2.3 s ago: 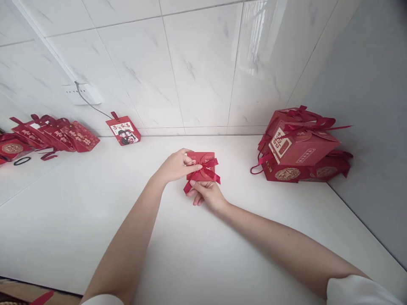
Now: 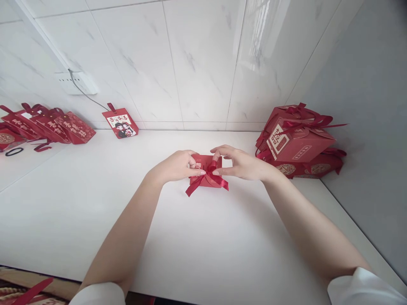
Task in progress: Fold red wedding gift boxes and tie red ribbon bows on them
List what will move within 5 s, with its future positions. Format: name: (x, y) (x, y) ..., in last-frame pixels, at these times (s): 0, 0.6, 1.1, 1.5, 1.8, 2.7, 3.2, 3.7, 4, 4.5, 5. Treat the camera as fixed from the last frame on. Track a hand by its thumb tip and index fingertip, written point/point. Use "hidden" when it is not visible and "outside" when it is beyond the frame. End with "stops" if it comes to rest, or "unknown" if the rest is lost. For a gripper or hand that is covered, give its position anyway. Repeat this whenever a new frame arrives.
red gift box with ribbon bow: (206, 172) (207, 172) (208, 180) (206, 185) (206, 185) (204, 183) (204, 185) (204, 186) (204, 187) (204, 186) (207, 188)
left hand: (207, 172)/(194, 178) (200, 175)/(192, 175) (212, 171)/(210, 172) (209, 175)/(209, 174) (209, 176)/(209, 176) (198, 172)/(192, 175) unknown
right hand: (215, 171)/(215, 167) (218, 169)/(225, 178) (217, 165)/(220, 176) (218, 168)/(221, 176) (219, 169)/(222, 175) (216, 165)/(216, 174) (217, 168)/(217, 176) (217, 171)/(221, 178) (218, 172)/(219, 176) (217, 168)/(215, 175) (210, 158)/(214, 171)

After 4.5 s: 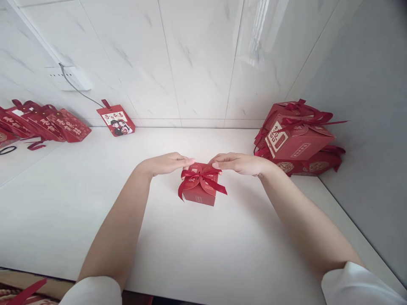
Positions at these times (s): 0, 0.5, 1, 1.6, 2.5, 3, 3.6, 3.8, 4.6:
left hand: (198, 167)/(187, 177) (208, 181)/(184, 178) (195, 179)/(187, 177) (206, 179)/(188, 179) (206, 181)/(185, 174) (207, 181)/(186, 176) (201, 165)/(193, 171) (203, 170)/(194, 169) (203, 179)/(204, 179)
right hand: (213, 166)/(212, 174) (207, 156)/(211, 169) (206, 180)/(205, 190) (212, 196)/(207, 200) (201, 207)/(199, 214) (204, 208)/(198, 216) (212, 155)/(208, 160) (209, 158)/(210, 165) (210, 177)/(218, 183)

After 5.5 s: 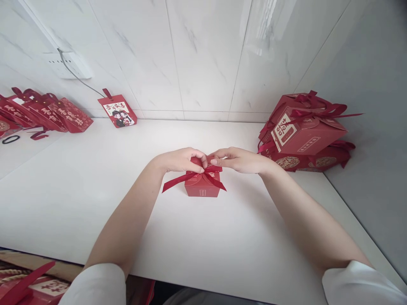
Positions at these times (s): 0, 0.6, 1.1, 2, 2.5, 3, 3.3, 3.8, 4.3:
left hand: (204, 172)/(206, 171) (204, 171)/(202, 171) (205, 172)/(204, 171) (206, 173)/(205, 173) (205, 173)/(206, 173) (209, 169)/(211, 168) (210, 168)/(211, 169) (214, 170)/(211, 174) (213, 171)/(209, 177)

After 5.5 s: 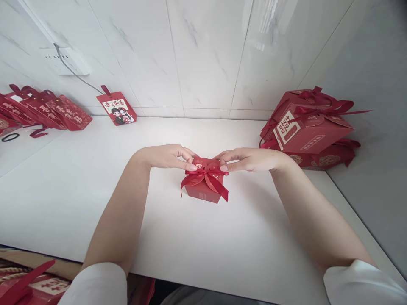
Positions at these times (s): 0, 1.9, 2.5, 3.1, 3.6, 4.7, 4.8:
red gift box with ribbon bow: (204, 182) (209, 180) (211, 182) (211, 169) (213, 186) (209, 184) (209, 184)
right hand: (223, 172)/(224, 177) (227, 166)/(222, 170) (215, 160)/(219, 170) (218, 148)/(228, 158) (217, 167)/(229, 172) (212, 162)/(226, 168) (212, 161)/(225, 167)

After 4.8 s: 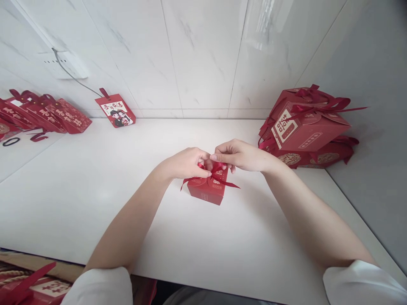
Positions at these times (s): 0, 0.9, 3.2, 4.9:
red gift box with ribbon bow: (208, 184) (207, 186) (202, 151) (202, 146)
left hand: (210, 176)/(207, 175) (212, 173)/(210, 171) (206, 163)/(191, 134) (187, 140)/(195, 138)
right hand: (210, 162)/(223, 167) (208, 155)/(223, 164) (205, 159)/(207, 138) (213, 145)/(211, 136)

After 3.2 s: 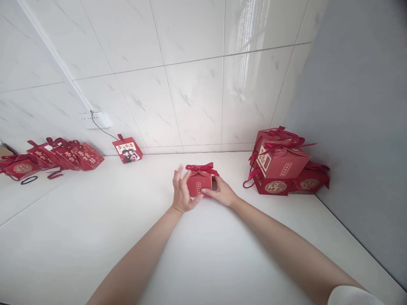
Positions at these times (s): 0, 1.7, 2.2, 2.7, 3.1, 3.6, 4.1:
red gift box with ribbon bow: (201, 182) (201, 178) (207, 170) stops
left hand: (204, 193)/(191, 168) (188, 173)/(196, 171) (197, 178)/(197, 163) (196, 177)/(196, 165) (194, 176)/(195, 165) (193, 177)/(194, 164) (198, 178)/(199, 171)
right hand: (204, 190)/(205, 171) (210, 177)/(209, 168) unknown

